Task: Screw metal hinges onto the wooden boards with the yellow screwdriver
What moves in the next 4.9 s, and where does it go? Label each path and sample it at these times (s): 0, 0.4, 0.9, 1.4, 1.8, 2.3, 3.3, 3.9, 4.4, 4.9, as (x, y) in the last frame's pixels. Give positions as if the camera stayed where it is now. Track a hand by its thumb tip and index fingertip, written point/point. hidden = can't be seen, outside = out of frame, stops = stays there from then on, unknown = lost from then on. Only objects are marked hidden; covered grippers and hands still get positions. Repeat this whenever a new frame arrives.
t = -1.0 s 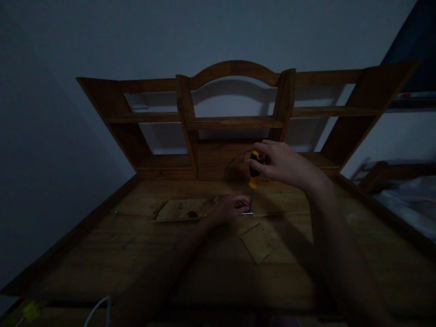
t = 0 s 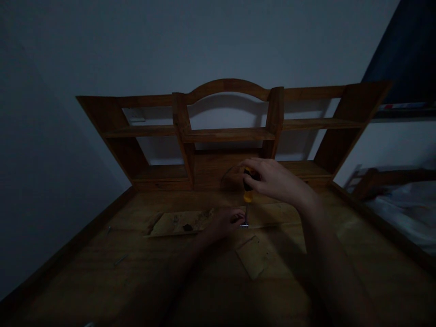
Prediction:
right hand: (245, 175)/(237, 169) (245, 177)/(235, 168) (243, 177)/(236, 172) (243, 176)/(243, 173) (246, 176)/(243, 174) (245, 173)/(248, 176) (237, 174)/(247, 175) (235, 180)/(242, 174) (237, 177)/(242, 173) (237, 176)/(244, 171)

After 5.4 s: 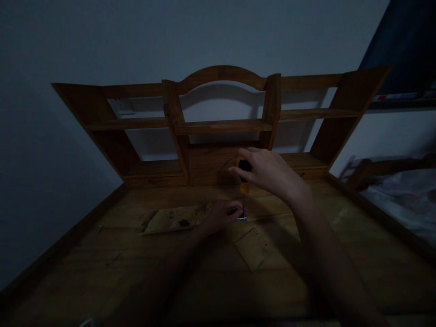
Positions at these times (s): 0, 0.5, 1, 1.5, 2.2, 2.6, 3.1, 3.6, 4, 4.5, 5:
right hand: (234, 168)/(240, 162) (237, 169)/(240, 162) (241, 170)/(239, 164) (243, 169)/(239, 165) (237, 168)/(240, 168) (244, 171)/(234, 161) (244, 169)/(242, 163) (237, 165)/(245, 161) (245, 168)/(244, 163) (237, 164)/(244, 161) (237, 168)/(237, 164)

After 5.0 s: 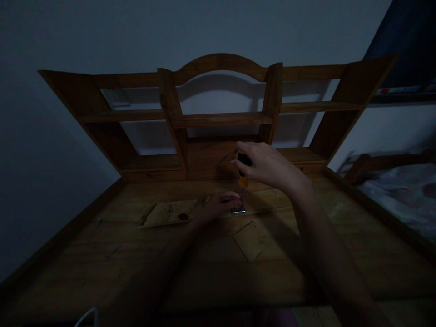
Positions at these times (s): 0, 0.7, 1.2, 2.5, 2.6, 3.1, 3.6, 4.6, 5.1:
right hand: (236, 161)/(236, 158) (234, 158)/(237, 155) (233, 159)/(240, 154) (238, 159)/(236, 155) (238, 159)/(240, 153) (237, 161)/(241, 156) (237, 162)/(237, 154) (236, 162)/(241, 153) (232, 154)/(246, 154)

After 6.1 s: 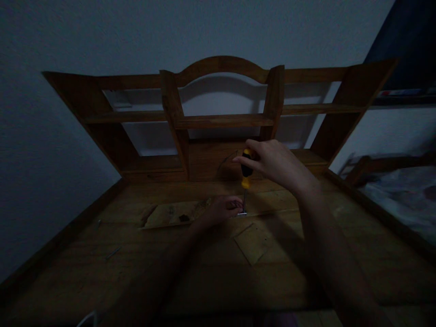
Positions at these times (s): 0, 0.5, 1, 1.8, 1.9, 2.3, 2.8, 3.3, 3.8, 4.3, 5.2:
right hand: (238, 160)/(247, 156) (238, 158)/(245, 160) (240, 158)/(246, 159) (241, 163)/(241, 157) (239, 163)/(240, 158) (238, 162)/(244, 157) (238, 163)/(241, 156) (237, 161)/(246, 160) (239, 165)/(238, 158) (238, 164)/(240, 156) (243, 167)/(242, 159)

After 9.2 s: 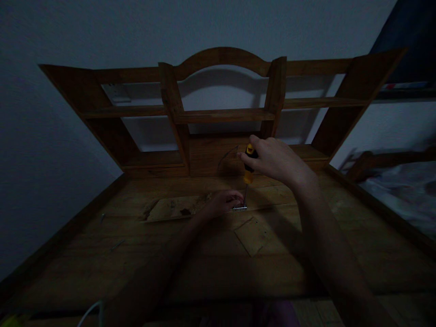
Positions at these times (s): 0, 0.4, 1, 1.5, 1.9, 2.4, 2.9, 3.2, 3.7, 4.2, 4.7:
right hand: (241, 154)/(251, 149) (240, 154)/(251, 149) (240, 154)/(251, 149) (241, 154)/(248, 147) (239, 160)/(247, 150) (246, 163)/(241, 152) (245, 157)/(241, 151) (240, 152)/(245, 149) (241, 148)/(244, 152) (237, 155)/(240, 151) (239, 155)/(243, 149)

